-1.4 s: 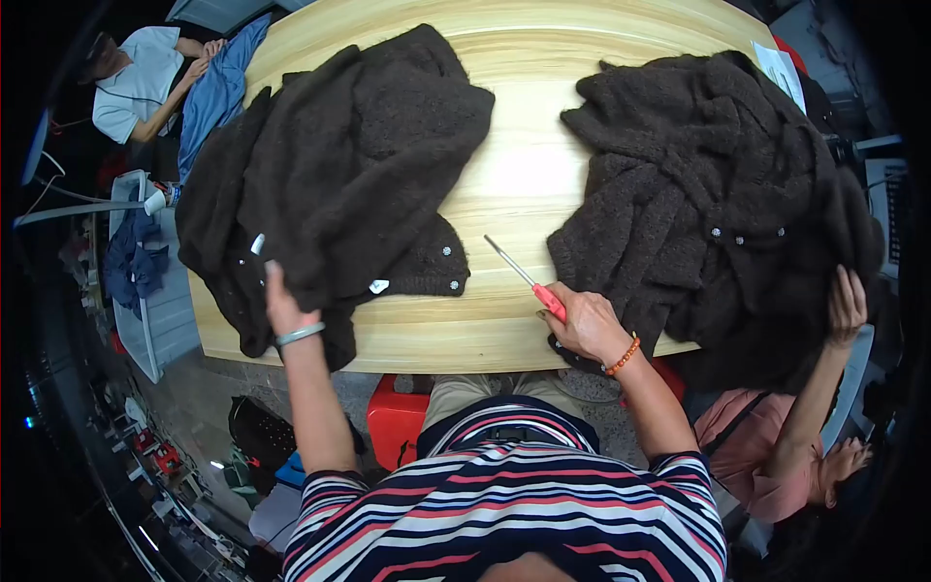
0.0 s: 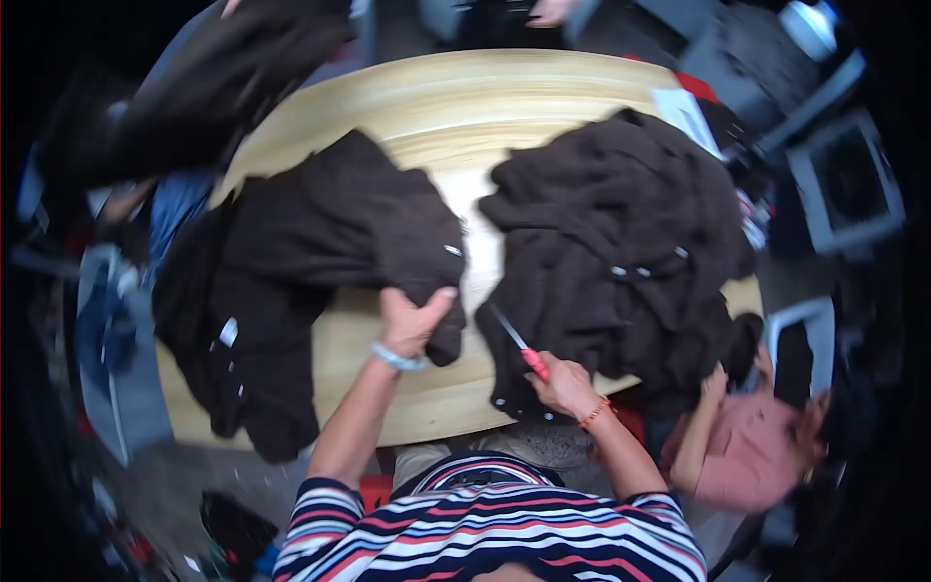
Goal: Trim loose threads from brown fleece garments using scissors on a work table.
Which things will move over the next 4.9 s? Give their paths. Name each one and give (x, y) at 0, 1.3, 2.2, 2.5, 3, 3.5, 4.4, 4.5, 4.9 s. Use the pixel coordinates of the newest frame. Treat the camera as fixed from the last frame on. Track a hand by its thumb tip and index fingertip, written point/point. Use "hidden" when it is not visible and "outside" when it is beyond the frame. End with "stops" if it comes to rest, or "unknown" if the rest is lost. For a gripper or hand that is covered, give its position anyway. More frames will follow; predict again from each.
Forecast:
red-handled air gun with metal nozzle: (529, 356) (568, 369) (454, 340) (470, 338) (348, 316) (525, 279) (506, 174) (526, 204) (526, 316)
brown fleece cardigan: (356, 226) (639, 215) stops
brown fleece cardigan: (211, 87) (257, 270) (244, 279) (313, 288) (350, 281) (385, 283) (395, 262) (390, 263) (401, 255)
left hand: (449, 289)/(441, 270) (353, 297)/(316, 263) (280, 361)/(273, 357) (435, 396)/(431, 386) (432, 399)/(421, 381) (394, 365)/(367, 351) (440, 372)/(438, 357) (451, 374)/(450, 361) (445, 281)/(435, 245)
right hand: (531, 375)/(539, 364) (562, 384)/(564, 370) (455, 361)/(455, 341) (468, 358)/(468, 336) (364, 334)/(367, 319) (515, 298)/(525, 294) (490, 193)/(497, 200) (513, 222)/(520, 228) (517, 332)/(522, 308)

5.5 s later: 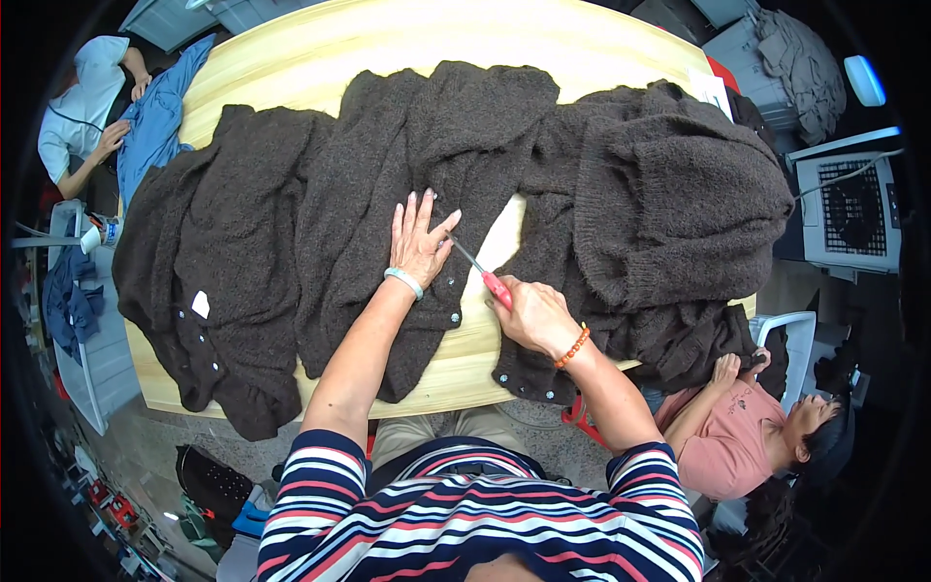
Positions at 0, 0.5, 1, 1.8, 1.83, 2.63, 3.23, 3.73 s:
red-handled air gun with metal nozzle: (492, 282) (498, 305) (495, 294) (502, 333) (501, 337) (518, 368) (510, 362) (498, 367)
left hand: (447, 240)/(459, 209) (450, 238)/(457, 209) (447, 238)/(455, 207) (447, 274)/(449, 237) (447, 278)/(452, 243) (455, 346)/(461, 316) (447, 298)/(447, 273) (441, 271)/(442, 261)
right hand: (495, 296)/(502, 286) (499, 324)/(506, 312) (497, 315)/(505, 306) (507, 351)/(515, 341) (507, 355)/(515, 344) (523, 387)/(525, 368) (515, 377)/(517, 359) (509, 378)/(518, 369)

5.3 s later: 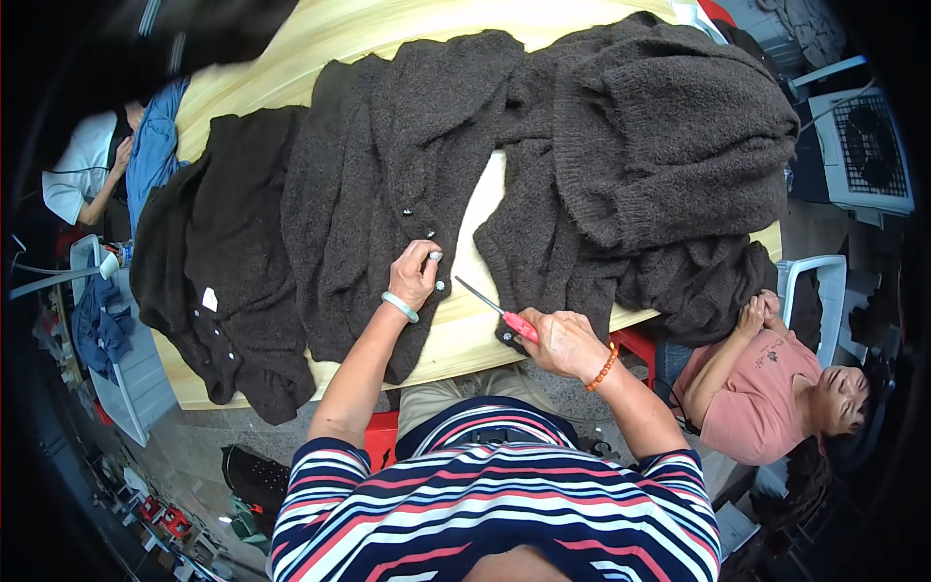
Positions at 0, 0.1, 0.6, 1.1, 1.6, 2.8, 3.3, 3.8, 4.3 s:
red-handled air gun with metal nozzle: (512, 320) (508, 323) (506, 332) (489, 291) (570, 288) (363, 177) (426, 274) (395, 301) (418, 312)
brown fleece cardigan: (386, 182) (386, 181) (380, 178) (380, 172) (368, 160) (414, 191) (408, 181) stops
left hand: (432, 257)/(436, 248) (428, 258)/(434, 249) (433, 265)/(442, 256) (421, 225)/(405, 193) (408, 235)/(360, 213) (394, 360)/(380, 347) (436, 318)/(417, 284) (440, 313)/(424, 283) (436, 313)/(423, 279)
right hand: (524, 335)/(529, 324) (522, 338)/(528, 327) (522, 344)/(528, 333) (505, 305)/(511, 296) (571, 307)/(577, 293) (372, 197)/(380, 169) (427, 291)/(420, 253) (411, 312)/(411, 291) (426, 326)/(436, 305)

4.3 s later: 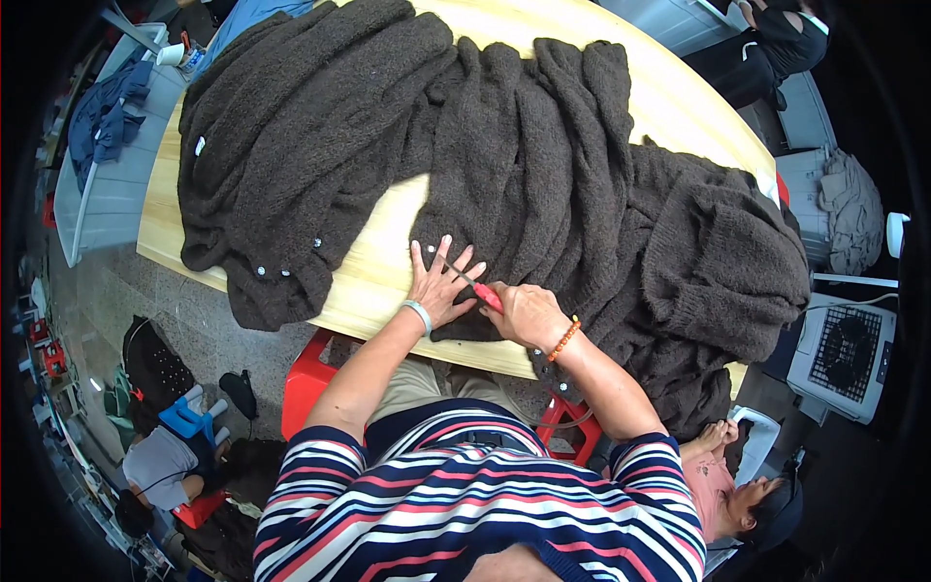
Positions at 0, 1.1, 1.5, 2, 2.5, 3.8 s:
red-handled air gun with metal nozzle: (482, 292) (500, 303) (489, 293) (524, 305) (473, 298) (634, 241)
left hand: (473, 303)/(483, 267) (466, 313)/(471, 277) (461, 299)/(469, 266) (470, 341)/(464, 309) (462, 329)/(457, 298) (487, 234)/(437, 194)
right hand: (485, 308)/(498, 295) (505, 320)/(509, 297) (499, 304)/(506, 287) (527, 323)/(527, 298) (486, 314)/(490, 296) (617, 253)/(626, 246)

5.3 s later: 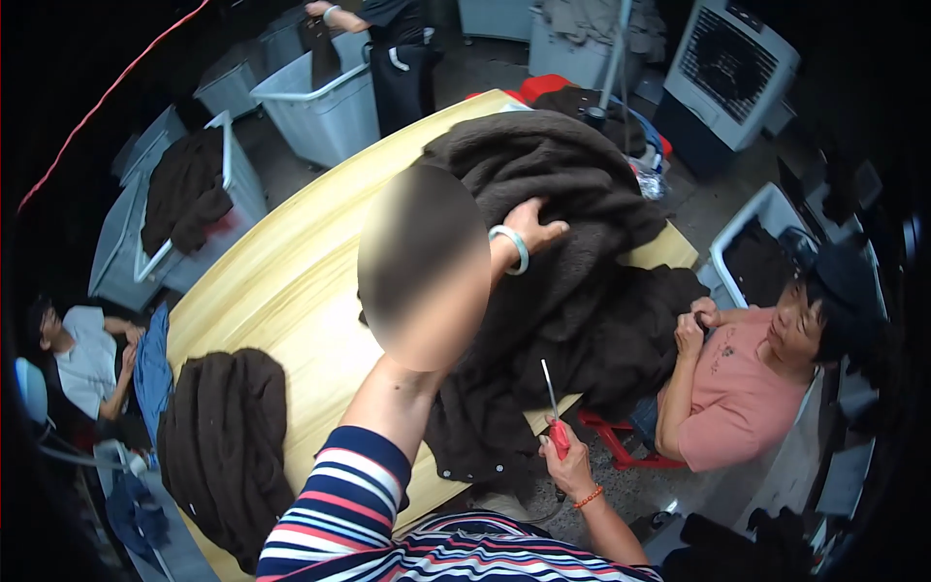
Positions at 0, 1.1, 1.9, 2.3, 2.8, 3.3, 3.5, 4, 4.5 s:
red-handled air gun with metal nozzle: (557, 429) (358, 451) (384, 412) (412, 411) (439, 418) (422, 438) (419, 442) (428, 456) (403, 431)
brown fleece cardigan: (545, 204) (434, 280) stops
brown fleece cardigan: (225, 444) (249, 451) (268, 451) (279, 429) (289, 428) (315, 417) (323, 423) (322, 419) (319, 415)
left hand: (565, 228)/(546, 200) (328, 478)/(311, 468) (358, 474)/(353, 453) (389, 465)/(360, 452) (360, 427)/(356, 422) (326, 452)/(307, 442) (384, 442)/(361, 426) (384, 445)/(372, 424) (386, 445)/(375, 426)
right hand: (543, 439)/(548, 420) (362, 466)/(349, 446) (387, 428)/(377, 408) (412, 425)/(407, 403) (436, 432)/(429, 412) (426, 447)/(415, 427) (424, 451)/(412, 431) (435, 464)/(430, 449) (409, 441)/(421, 435)

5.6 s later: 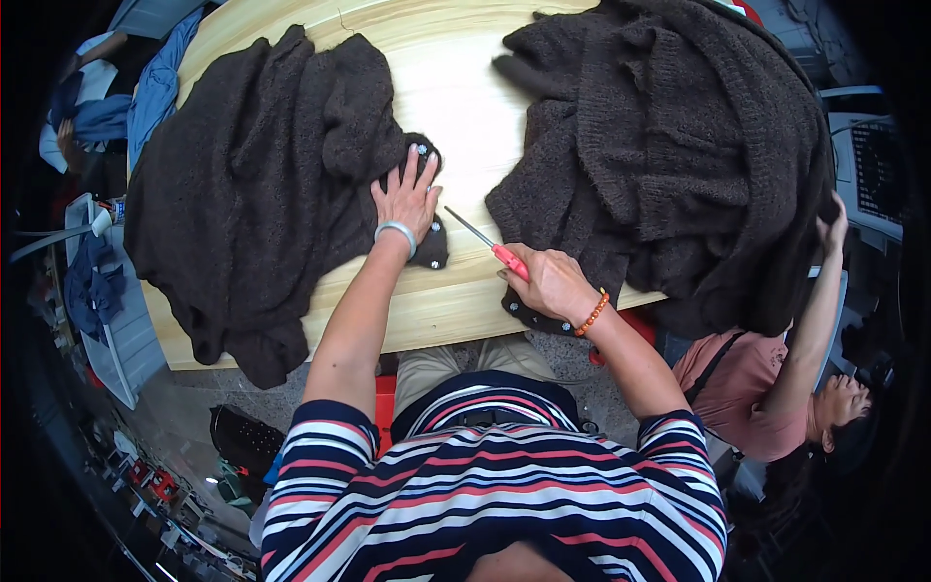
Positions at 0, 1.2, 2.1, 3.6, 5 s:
red-handled air gun with metal nozzle: (503, 255) (511, 271) (513, 316) (514, 208) (403, 180)
brown fleece cardigan: (356, 153) (362, 160) (368, 164) (412, 183) (326, 189)
left hand: (435, 195)/(433, 162) (444, 226)/(446, 198) (444, 278)/(447, 243) (545, 294)/(537, 280) (255, 297)/(216, 285)
right hand: (508, 275)/(512, 257) (515, 292)/(520, 276) (524, 325)/(529, 312) (507, 230)/(509, 206) (402, 197)/(396, 170)

